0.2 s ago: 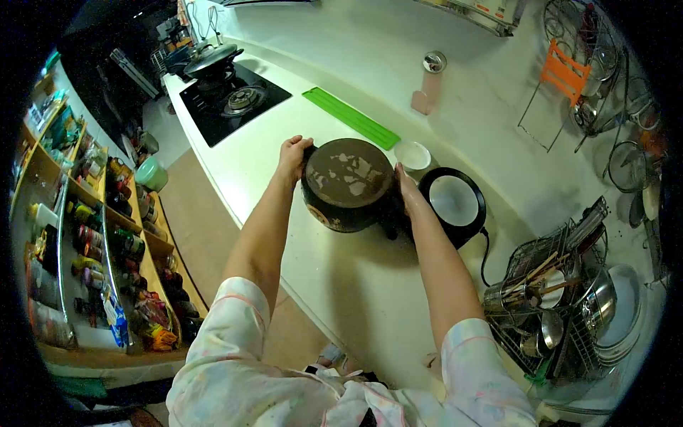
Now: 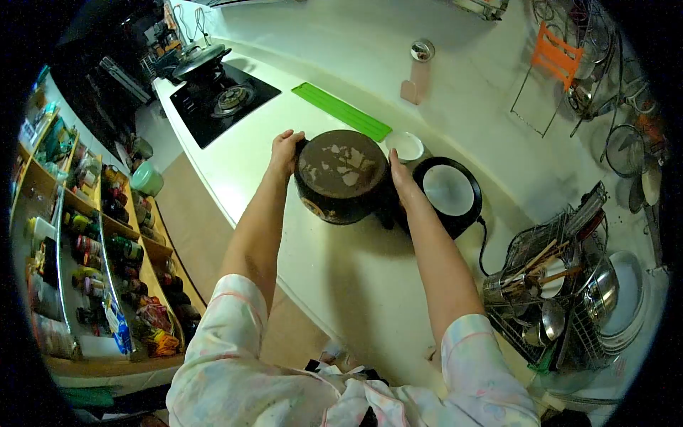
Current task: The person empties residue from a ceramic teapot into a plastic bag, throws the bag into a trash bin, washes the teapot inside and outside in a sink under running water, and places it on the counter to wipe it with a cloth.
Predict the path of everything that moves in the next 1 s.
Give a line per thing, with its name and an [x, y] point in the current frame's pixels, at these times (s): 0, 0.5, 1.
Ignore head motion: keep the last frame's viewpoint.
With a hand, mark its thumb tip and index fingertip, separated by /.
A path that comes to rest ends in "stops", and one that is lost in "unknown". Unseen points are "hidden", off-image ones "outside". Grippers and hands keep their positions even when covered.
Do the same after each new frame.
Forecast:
left hand: [303, 131]/[297, 130] [283, 177]/[279, 172] [306, 269]/[309, 262]
right hand: [393, 150]/[398, 162] [437, 303]/[437, 294] [439, 371]/[464, 350]

